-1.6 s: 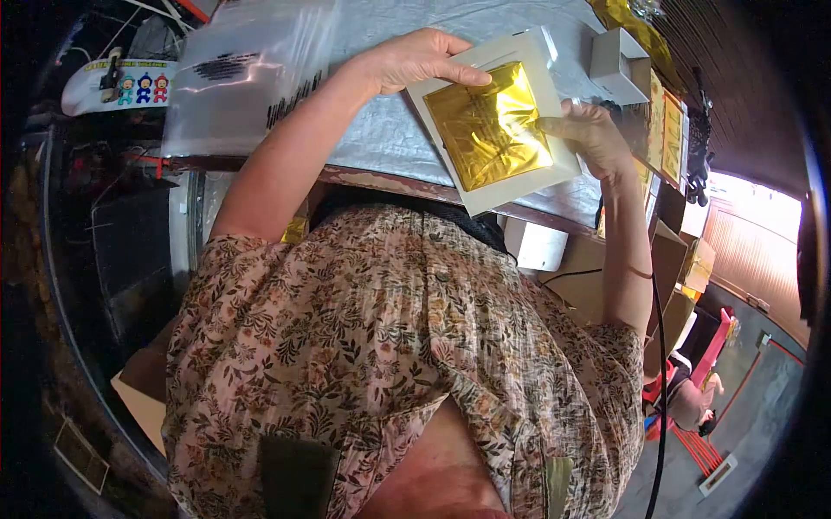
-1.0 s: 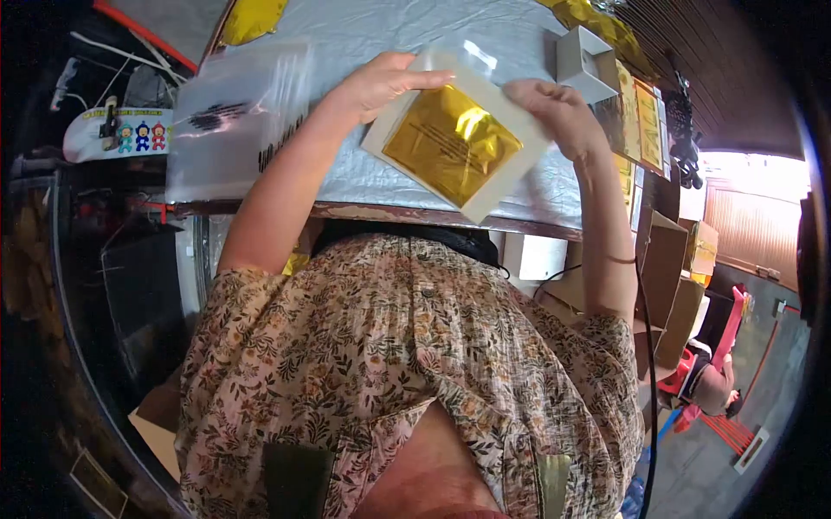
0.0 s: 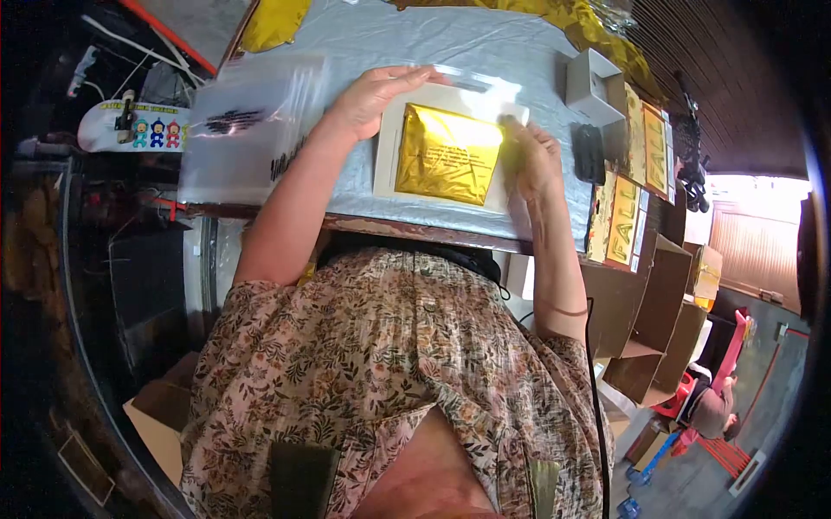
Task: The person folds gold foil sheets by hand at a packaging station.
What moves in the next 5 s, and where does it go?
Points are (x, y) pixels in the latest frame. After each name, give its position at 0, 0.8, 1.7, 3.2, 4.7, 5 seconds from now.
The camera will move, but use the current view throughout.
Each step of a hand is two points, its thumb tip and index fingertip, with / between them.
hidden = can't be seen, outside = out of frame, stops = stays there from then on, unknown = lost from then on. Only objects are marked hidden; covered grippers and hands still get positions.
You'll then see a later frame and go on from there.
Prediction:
clear bag with folded gold foil and card: (449, 153) (458, 164) (460, 172) (452, 151) stops
left hand: (426, 75)/(443, 76) (441, 81)/(455, 85) (448, 93)/(456, 95) (432, 74)/(426, 50) (425, 145)/(416, 101) (426, 144)/(420, 100)
right hand: (509, 121)/(503, 119) (505, 106)/(509, 86) (480, 79)/(479, 72) (628, 347)/(631, 352) (480, 137)/(485, 109) (482, 139)/(481, 110)

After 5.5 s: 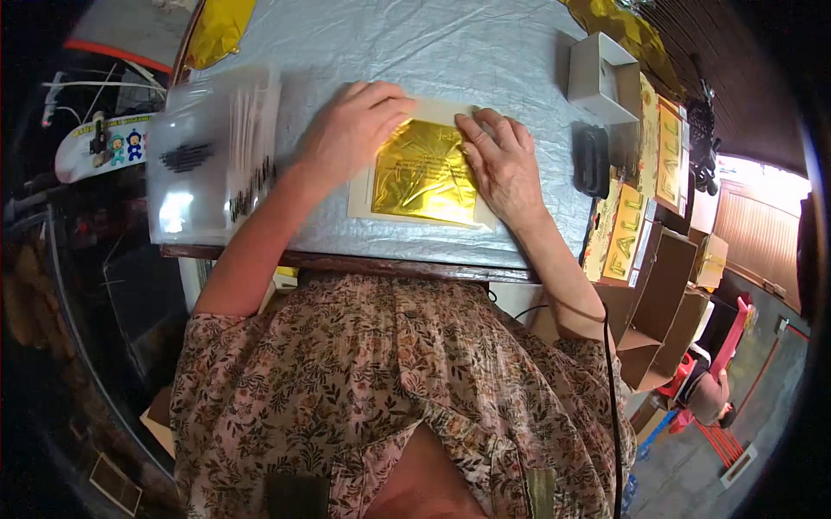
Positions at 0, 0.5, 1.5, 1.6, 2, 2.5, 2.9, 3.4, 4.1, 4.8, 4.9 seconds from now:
left hand: (403, 120)/(405, 105) (372, 101)/(377, 75) (358, 93)/(393, 93) (358, 97)/(394, 94) (371, 123)/(394, 96) (370, 127)/(388, 93) (371, 127)/(386, 92) (370, 127)/(384, 91) (377, 123)/(370, 66) (421, 141)/(439, 102) (418, 137)/(441, 100)
right hand: (465, 148)/(462, 117) (501, 123)/(520, 87) (504, 126)/(501, 113) (505, 127)/(500, 113) (514, 151)/(499, 115) (393, 146)/(428, 99) (446, 146)/(482, 106) (494, 159)/(526, 120) (457, 153)/(490, 108) (432, 153)/(454, 107) (432, 147)/(453, 101)

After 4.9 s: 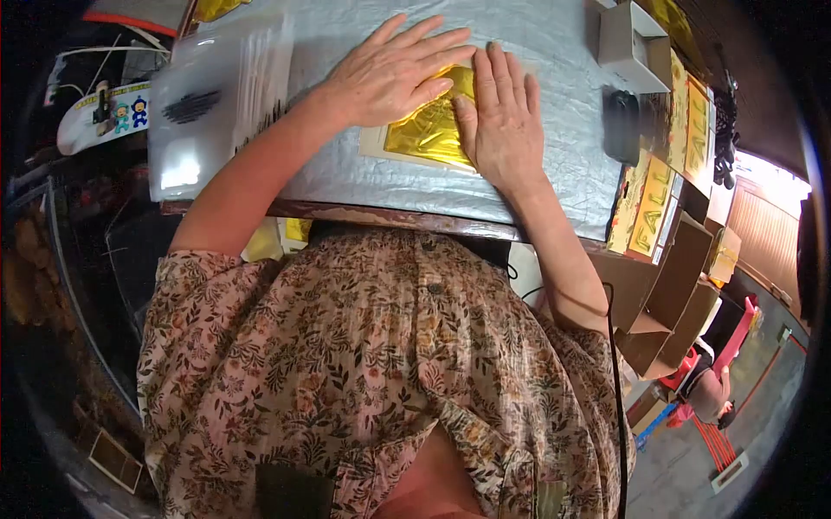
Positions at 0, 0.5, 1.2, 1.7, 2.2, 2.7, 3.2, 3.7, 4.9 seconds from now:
clear bag with folded gold foil and card: (438, 117) (438, 117) (459, 125) (461, 193) (219, 293) hidden hidden hidden hidden
left hand: (445, 83)/(470, 46) (438, 132)/(452, 54) (414, 41)/(403, 35) (361, 92)/(357, 86) (187, 331)/(192, 326) (287, 285)/(291, 283) (237, 279)/(231, 278) outside outside
right hand: (460, 94)/(483, 47) (470, 98)/(494, 55) (537, 77)/(541, 49) (562, 56)/(545, 58) (543, 143)/(519, 117) (639, 191)/(619, 171) (625, 203)/(606, 192) (515, 53)/(511, 51) outside

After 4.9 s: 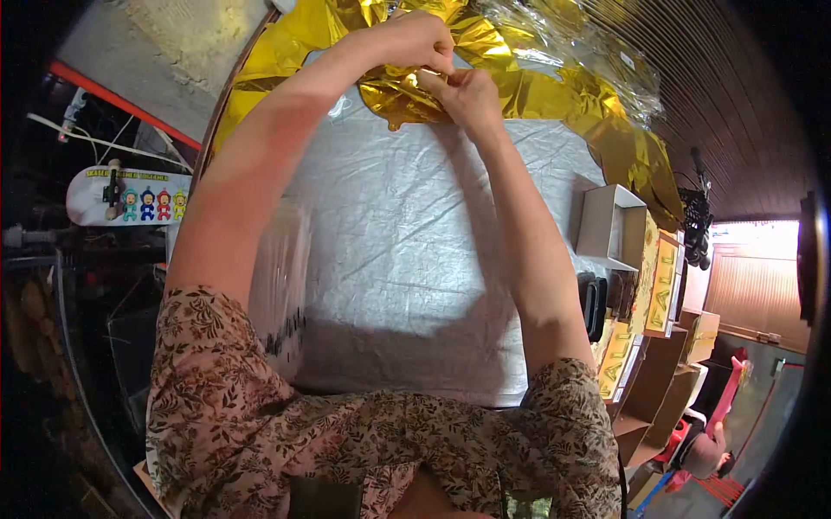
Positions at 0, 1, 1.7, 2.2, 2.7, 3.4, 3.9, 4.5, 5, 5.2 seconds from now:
gold foil letter A balloon: (422, 88) (491, 62) (694, 48) (658, 168) (523, 254) (442, 314) (443, 307) (443, 293) (451, 304) (446, 296)
left hand: (448, 68)/(438, 60) (475, 73)/(462, 49) (476, 87)/(461, 26) (491, 84)/(482, 56) (422, 190)/(443, 214) (394, 242)/(327, 176) (412, 290)/(406, 270) (354, 219)/(344, 185) (416, 334)/(416, 323) (421, 347)/(424, 327)
right hand: (420, 79)/(434, 90) (505, 14)/(491, 22) unknown

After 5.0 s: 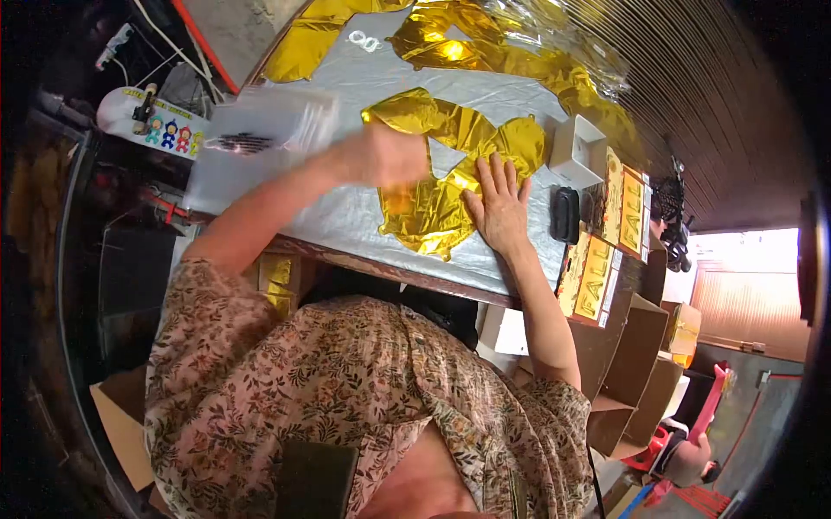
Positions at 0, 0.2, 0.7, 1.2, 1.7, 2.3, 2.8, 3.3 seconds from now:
gold foil letter A balloon: (444, 184) (441, 184) (440, 182) (440, 181) (434, 181) (427, 179) stops
long gold foil letter balloon: (316, 26) (316, 26) (316, 26) (316, 26) (316, 26) (324, 31) (322, 34) (319, 48)
left hand: (417, 176)/(418, 162) (418, 205)/(422, 188) (365, 40)/(364, 22) (383, 105)/(402, 86) (412, 144)/(408, 103) (282, 74)/(285, 64) (292, 59)/(290, 60) (283, 73)/(287, 60)

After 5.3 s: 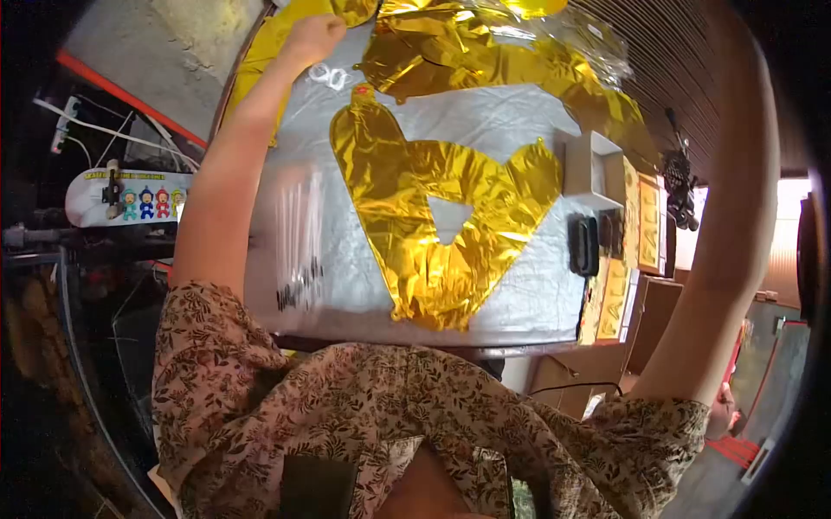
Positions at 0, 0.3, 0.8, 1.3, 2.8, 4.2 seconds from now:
long gold foil letter balloon: (526, 8) (543, 80) (475, 211) (463, 256) (460, 233) (480, 206)
left hand: (348, 25)/(335, 19) (418, 133)/(416, 127) unknown

